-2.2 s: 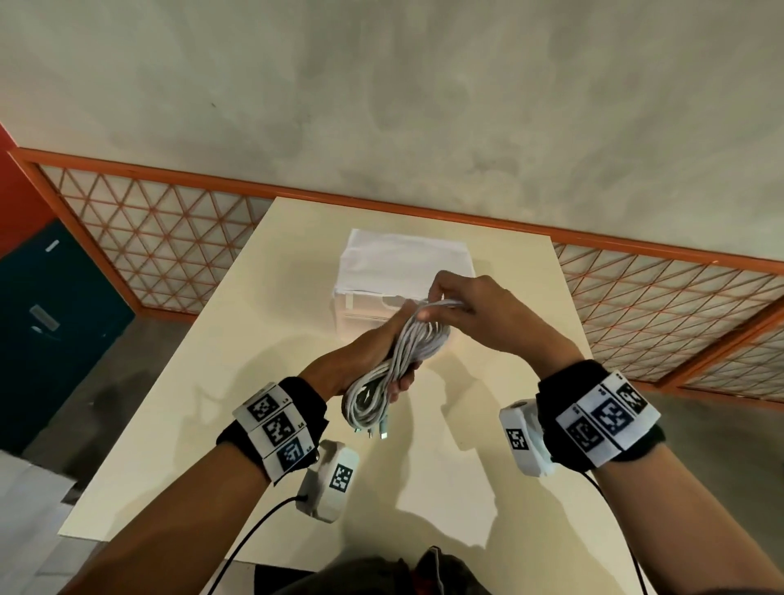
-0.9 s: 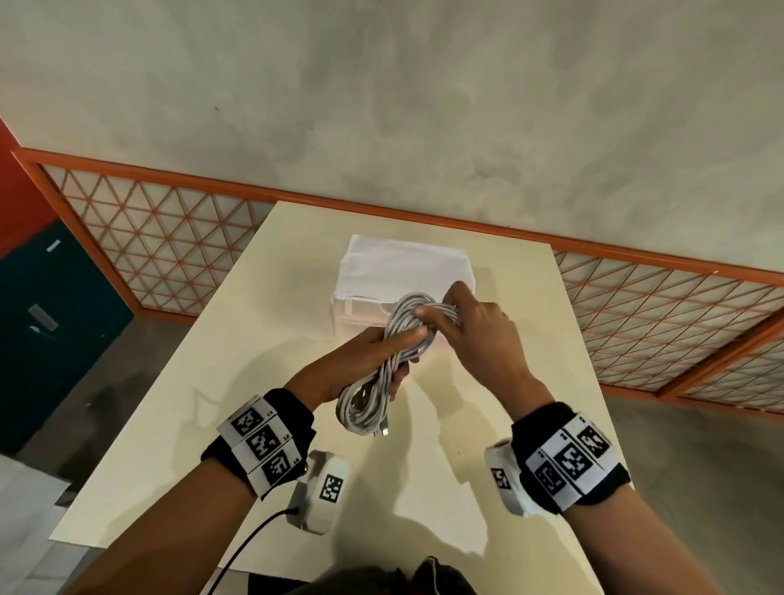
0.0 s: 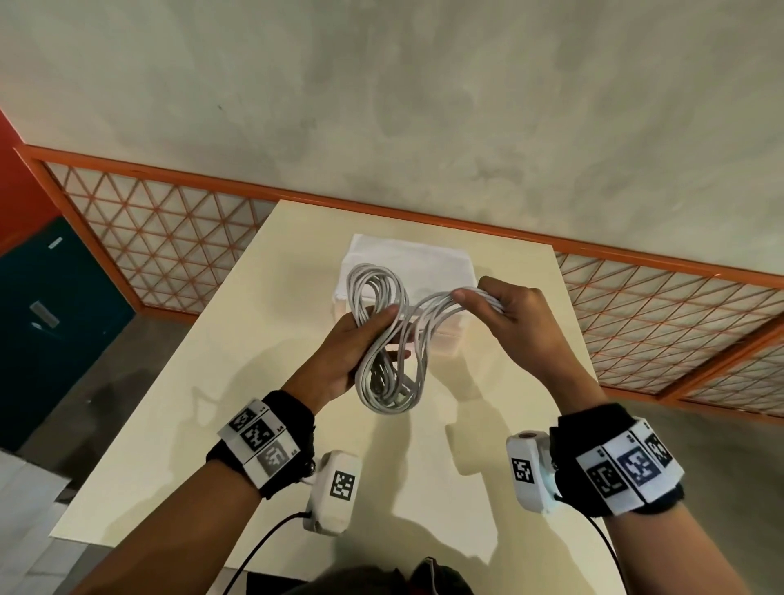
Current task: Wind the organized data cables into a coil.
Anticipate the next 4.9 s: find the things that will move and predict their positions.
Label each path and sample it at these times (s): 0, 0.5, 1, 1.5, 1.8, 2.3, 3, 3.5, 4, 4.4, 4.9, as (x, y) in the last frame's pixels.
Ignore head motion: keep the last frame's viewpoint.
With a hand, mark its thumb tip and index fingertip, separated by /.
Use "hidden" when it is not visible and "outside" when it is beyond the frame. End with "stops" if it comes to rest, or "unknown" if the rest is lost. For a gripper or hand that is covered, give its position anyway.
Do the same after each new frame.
bundle of white data cables: (392, 337) (402, 333) (415, 350) (409, 350) (390, 327) (378, 300) (378, 300) (382, 328) (382, 330) (405, 361) (401, 341)
left hand: (396, 307)/(411, 322) (412, 308)/(407, 331) (412, 310)/(428, 344) (432, 352)/(427, 353) (408, 325)/(399, 333) (398, 291)/(388, 302) (402, 290)/(395, 301) (410, 322)/(402, 337) (409, 332)/(400, 341) (444, 357)/(430, 365) (419, 301)/(422, 336)
right hand: (458, 295)/(484, 320) (453, 275)/(487, 302) (440, 272)/(469, 293) (436, 274)/(467, 295) (437, 296)/(463, 295) (401, 330)/(407, 359) (396, 329)/(404, 349) (423, 328)/(437, 245) (420, 323)/(441, 323) (421, 293)/(435, 307) (446, 295)/(446, 296)

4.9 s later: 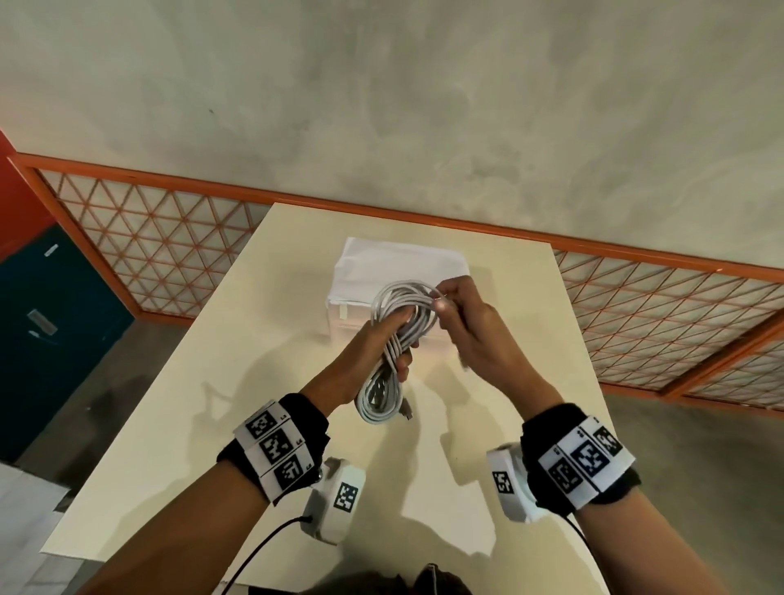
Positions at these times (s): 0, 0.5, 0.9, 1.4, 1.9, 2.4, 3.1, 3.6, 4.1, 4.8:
bundle of white data cables: (392, 348) (390, 347) (381, 361) (378, 375) (383, 374) (376, 369) (397, 353) (392, 342) (402, 361) (397, 350)
left hand: (410, 307)/(413, 343) (408, 303)/(413, 341) (413, 335)/(405, 355) (408, 358)/(393, 377) (420, 360)/(398, 380) (412, 346)/(405, 365) (418, 321)/(434, 326) (420, 323)/(427, 325) (433, 362)/(428, 364) (434, 340)/(430, 321)
right hand: (437, 300)/(438, 301) (421, 306)/(440, 315) (425, 327)/(399, 286) (414, 342)/(397, 324) (420, 354)/(427, 334) (412, 328)/(428, 326) (420, 298)/(423, 280) (453, 270)/(417, 288) (438, 279)/(412, 240) (421, 310)/(423, 306)

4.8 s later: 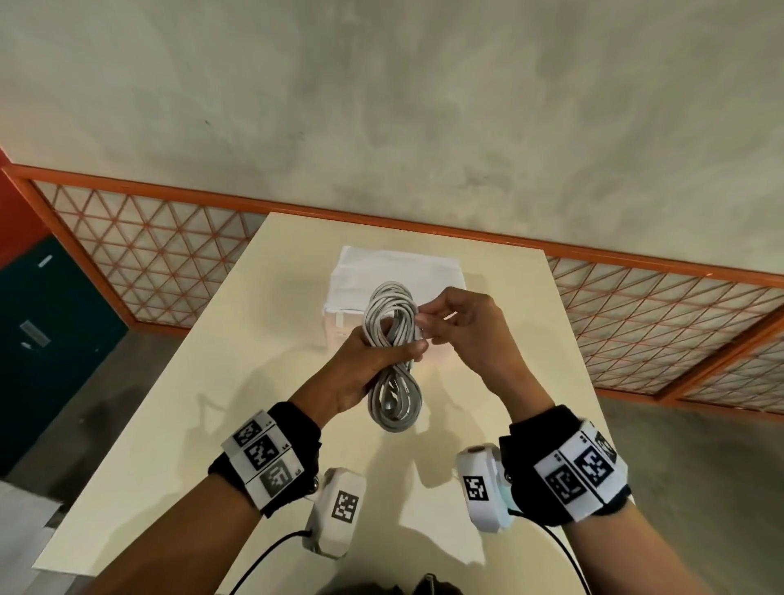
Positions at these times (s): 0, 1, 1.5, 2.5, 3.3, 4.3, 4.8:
bundle of white data cables: (393, 357) (398, 347) (389, 341) (385, 356) (385, 363) (388, 378) (386, 380)
left hand: (429, 347)/(425, 328) (427, 324)/(421, 323) (413, 320)/(409, 319) (377, 290)/(388, 276) (365, 269)/(386, 299) (399, 289)/(382, 325) (389, 287)/(374, 323)
right hand: (416, 317)/(418, 314) (382, 400)/(380, 389) (366, 385)/(389, 383) (358, 373)/(368, 377) (359, 383)/(373, 378) (363, 396)/(363, 394) (348, 386)/(370, 391)

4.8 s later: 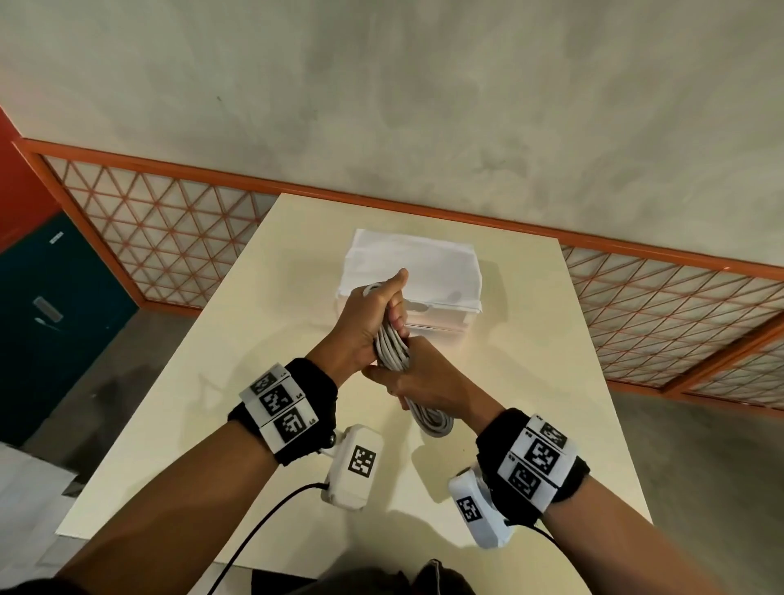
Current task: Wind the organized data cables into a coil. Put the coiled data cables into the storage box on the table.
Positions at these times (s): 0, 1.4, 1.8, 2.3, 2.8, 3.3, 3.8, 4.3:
bundle of white data cables: (403, 364) (429, 387) (424, 401) (452, 401) (446, 374) (408, 351) (409, 345) (413, 350)
clear plastic storage box drawer: (403, 331) (403, 331) (403, 331) (404, 334) (399, 348) stops
left hand: (408, 271)/(393, 306) (432, 310)/(434, 322) (419, 299)/(406, 335) (382, 322)/(405, 337) (382, 351)/(401, 373) (381, 363)/(403, 382) (383, 367)/(412, 388) (382, 368)/(411, 387)
right hand: (365, 369)/(386, 375) (390, 397)/(408, 397) (392, 401)/(410, 411) (424, 405)/(437, 409) (429, 385)/(440, 386) (416, 371)/(419, 370) (401, 370)/(409, 365) (385, 350)/(400, 347)

